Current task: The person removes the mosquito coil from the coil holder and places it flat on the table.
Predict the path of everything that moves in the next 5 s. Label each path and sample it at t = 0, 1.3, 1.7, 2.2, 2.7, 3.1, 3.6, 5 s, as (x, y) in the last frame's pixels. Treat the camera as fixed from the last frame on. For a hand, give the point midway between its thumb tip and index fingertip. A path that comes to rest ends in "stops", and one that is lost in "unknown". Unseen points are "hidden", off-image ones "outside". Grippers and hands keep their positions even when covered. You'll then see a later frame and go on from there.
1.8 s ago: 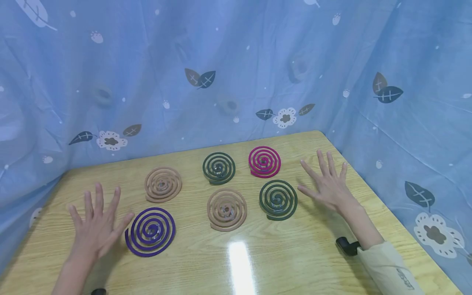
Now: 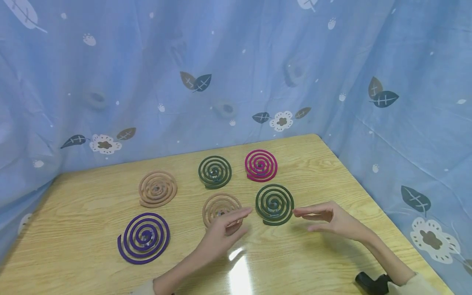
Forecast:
dark green mosquito coil: (274, 204) (274, 204) (275, 204) (276, 203) (275, 202) (277, 201) (281, 202) (299, 205)
left hand: (251, 221) (262, 202) (261, 202) (261, 203) (261, 201) (264, 201) (269, 203) (288, 208)
right hand: (304, 220) (295, 198) (291, 200) (291, 200) (291, 199) (293, 199) (299, 200) (318, 203)

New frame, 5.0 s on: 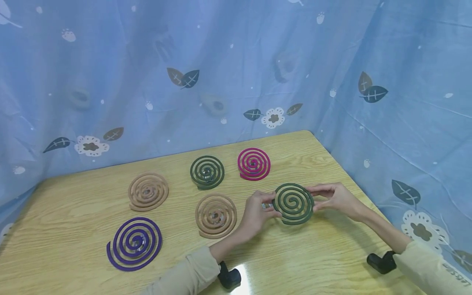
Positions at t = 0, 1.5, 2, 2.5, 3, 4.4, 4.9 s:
dark green mosquito coil: (293, 203) (302, 205) (303, 207) stops
left hand: (282, 206) (293, 209) (293, 210) (293, 209) (292, 210) (292, 215) (292, 214)

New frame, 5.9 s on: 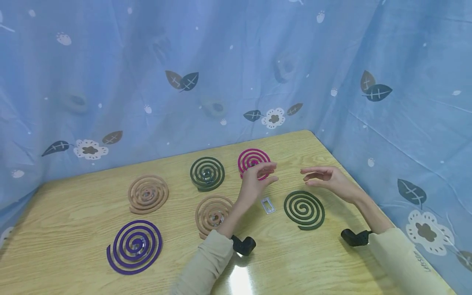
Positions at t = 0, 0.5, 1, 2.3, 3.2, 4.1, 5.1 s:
magenta mosquito coil: (254, 163) (254, 163) (254, 163) (254, 165) (254, 164) (260, 162) (269, 162)
left hand: (279, 172) (263, 161) (249, 158) (240, 163) (239, 164) (246, 163) (258, 165)
right hand: (307, 178) (294, 168) (282, 164) (269, 163) (270, 161) (276, 160) (285, 160)

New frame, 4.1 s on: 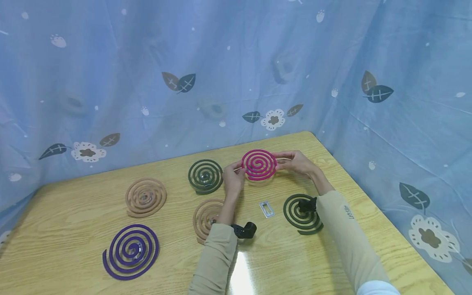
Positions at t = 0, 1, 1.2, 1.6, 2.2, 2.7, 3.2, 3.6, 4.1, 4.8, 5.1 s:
magenta mosquito coil: (259, 165) (268, 165) (270, 165) (275, 166) (281, 167) (283, 167) (282, 168) stops
left hand: (245, 165) (256, 167) (259, 167) (263, 168) (270, 172) stops
right hand: (275, 162) (284, 162) (286, 163) (292, 163) (299, 165) (301, 167) stops

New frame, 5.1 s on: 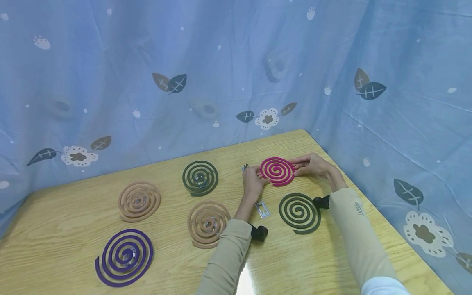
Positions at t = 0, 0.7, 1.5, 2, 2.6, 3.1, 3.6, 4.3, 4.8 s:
left hand: (267, 173) (268, 173) (257, 186) (212, 214) (182, 228) (185, 225) (190, 225) (192, 228) (194, 230)
right hand: (293, 169) (297, 166) (296, 179) (281, 203) (244, 225) (236, 217) (229, 218) (226, 221) (227, 223)

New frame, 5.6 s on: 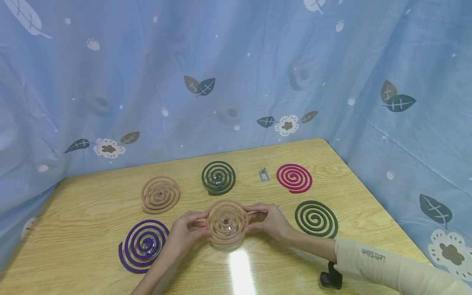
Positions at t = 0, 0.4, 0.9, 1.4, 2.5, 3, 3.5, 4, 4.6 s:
tan mosquito coil: (227, 224) (230, 226) (234, 228) (241, 229) (254, 230) stops
left hand: (211, 225) (214, 226) (218, 229) (225, 230) (239, 234) stops
right hand: (245, 221) (248, 221) (253, 223) (259, 225) (272, 227) stops

